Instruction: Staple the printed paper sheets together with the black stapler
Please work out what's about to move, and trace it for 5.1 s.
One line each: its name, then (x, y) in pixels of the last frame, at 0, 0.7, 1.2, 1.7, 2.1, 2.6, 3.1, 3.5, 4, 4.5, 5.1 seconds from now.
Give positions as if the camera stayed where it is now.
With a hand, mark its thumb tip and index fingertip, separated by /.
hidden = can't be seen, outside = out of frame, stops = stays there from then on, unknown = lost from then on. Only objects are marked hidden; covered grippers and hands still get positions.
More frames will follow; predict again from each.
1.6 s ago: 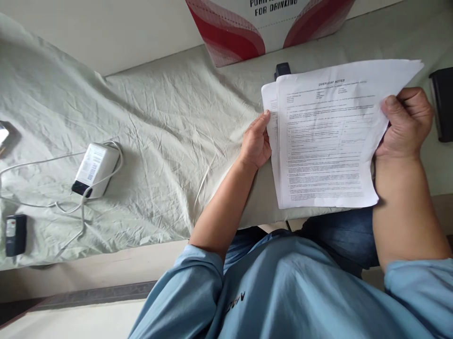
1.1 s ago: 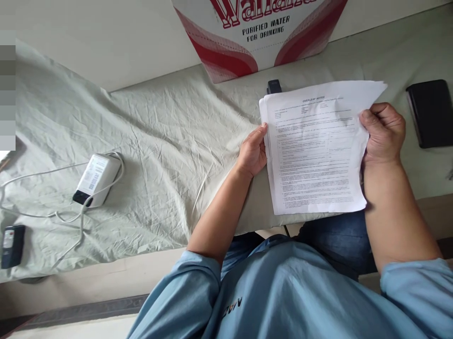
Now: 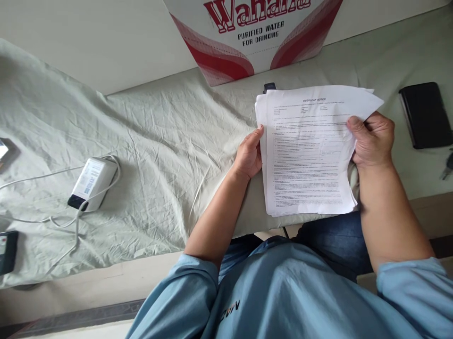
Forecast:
stack of printed paper sheets: (309, 151) (312, 153) (312, 151) (315, 147) (306, 154) (307, 156) (306, 158) (305, 158) (306, 157) (304, 149) (313, 123)
left hand: (260, 115)/(273, 120) (265, 119)/(273, 120) (262, 116)/(272, 120) (261, 115)/(271, 123) (264, 118)/(273, 123) (269, 121)/(273, 128) (268, 121)/(274, 125) (271, 123)/(275, 129) (270, 124)/(274, 129) (264, 119)/(268, 123) (254, 116)/(260, 114)
right hand: (346, 121)/(346, 115) (352, 120)/(351, 117) (355, 116)/(355, 121) (364, 114)/(366, 123) (347, 122)/(349, 120) (344, 122)/(344, 118) (342, 123)/(343, 118) (340, 124)/(341, 120) (341, 121)/(343, 121) (358, 114)/(356, 107) (337, 195)/(345, 164)

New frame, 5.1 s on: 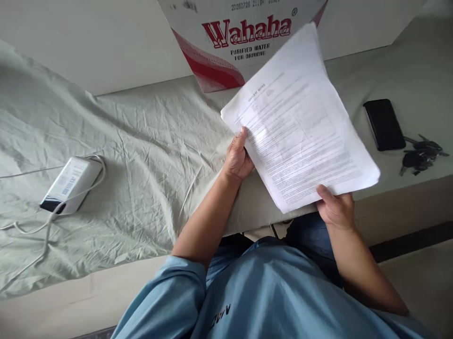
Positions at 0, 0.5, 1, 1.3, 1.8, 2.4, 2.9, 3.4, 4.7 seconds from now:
stack of printed paper sheets: (296, 127) (328, 166) (327, 144) (322, 155) (325, 151) (321, 157) (327, 159) (291, 157) (287, 150)
black stapler: (260, 99) (260, 99) (260, 99) (260, 99) (260, 99) (265, 109) (263, 102) stops
left hand: (245, 120)/(251, 119) (258, 151)/(254, 136) (263, 147)/(247, 155) (258, 146)/(259, 138) (248, 139)/(247, 128) (254, 144)/(267, 117) (262, 134)/(256, 116) (263, 140)/(264, 143) (239, 126)/(252, 133)

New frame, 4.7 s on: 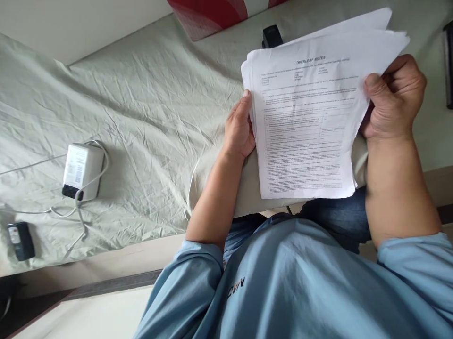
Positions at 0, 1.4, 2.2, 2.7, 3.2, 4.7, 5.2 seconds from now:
stack of printed paper sheets: (307, 118) (306, 128) (313, 122) (306, 127) (305, 127) (349, 129) (369, 123)
left hand: (244, 88)/(261, 97) (252, 86)/(262, 86) (247, 82)/(261, 85) (250, 83)/(264, 87) (247, 82)/(260, 85) (272, 118)/(264, 129) (267, 109)/(268, 97)
right hand: (369, 80)/(379, 75) (363, 80)/(367, 79) (384, 66)/(386, 79) (367, 74)/(368, 80) (365, 75)/(367, 75) (371, 154)/(379, 138) (375, 164)/(374, 151)

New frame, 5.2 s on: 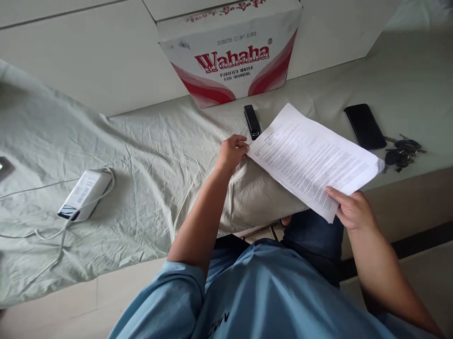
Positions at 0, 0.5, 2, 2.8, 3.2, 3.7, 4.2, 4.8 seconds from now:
stack of printed paper sheets: (314, 158) (309, 154) (306, 160) (281, 167) (276, 159) (287, 150) (282, 158) (285, 153)
black stapler: (252, 121) (252, 121) (252, 120) (243, 109) stops
left hand: (248, 149)/(248, 141) (243, 138)/(243, 123) (250, 144)/(260, 127) (256, 150)/(257, 153) (242, 139)/(246, 142) (237, 137)/(245, 138) (243, 138)/(249, 140) (241, 137)/(246, 139)
right hand: (324, 186)/(325, 178) (316, 182)/(320, 175) (308, 186)/(316, 177) unknown

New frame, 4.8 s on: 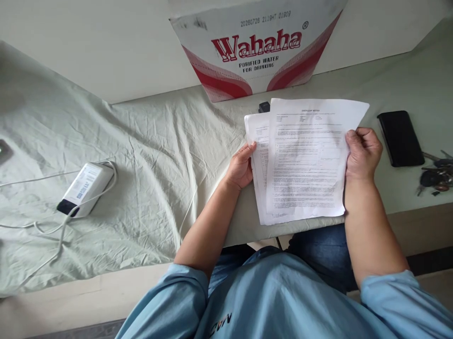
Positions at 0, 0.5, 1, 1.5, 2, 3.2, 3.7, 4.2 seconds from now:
stack of printed paper sheets: (304, 162) (302, 165) (299, 169) (298, 169) (293, 134) (321, 179) (331, 176) (347, 168)
left hand: (257, 140)/(261, 141) (260, 137)/(265, 141) (253, 133)/(266, 135) (268, 147)/(269, 144) (251, 134)/(255, 135) unknown
right hand: (345, 131)/(351, 137) (342, 133)/(348, 139) (333, 135)/(338, 141) (331, 136)/(336, 140) (374, 185)/(357, 158) (346, 197)/(347, 184) (337, 191)/(335, 180) (334, 193)/(339, 179)

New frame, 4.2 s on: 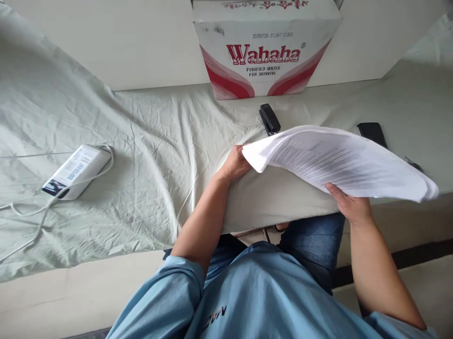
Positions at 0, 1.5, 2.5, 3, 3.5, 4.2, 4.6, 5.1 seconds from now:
stack of printed paper sheets: (333, 162) (327, 164) (344, 169) (290, 161) (284, 160) (297, 154) (288, 161) (296, 162)
left hand: (265, 157)/(260, 153) (256, 138)/(266, 119) (266, 126)/(274, 146) (269, 133)/(263, 142) (251, 124)/(261, 132) (255, 126)/(265, 135) stops
right hand: (322, 185)/(326, 175) (321, 198)/(322, 196) (317, 211)/(318, 208) (368, 178)/(359, 171) (313, 133)/(316, 136) (329, 128)/(336, 138) (317, 134)/(323, 136) (327, 127)/(332, 137)

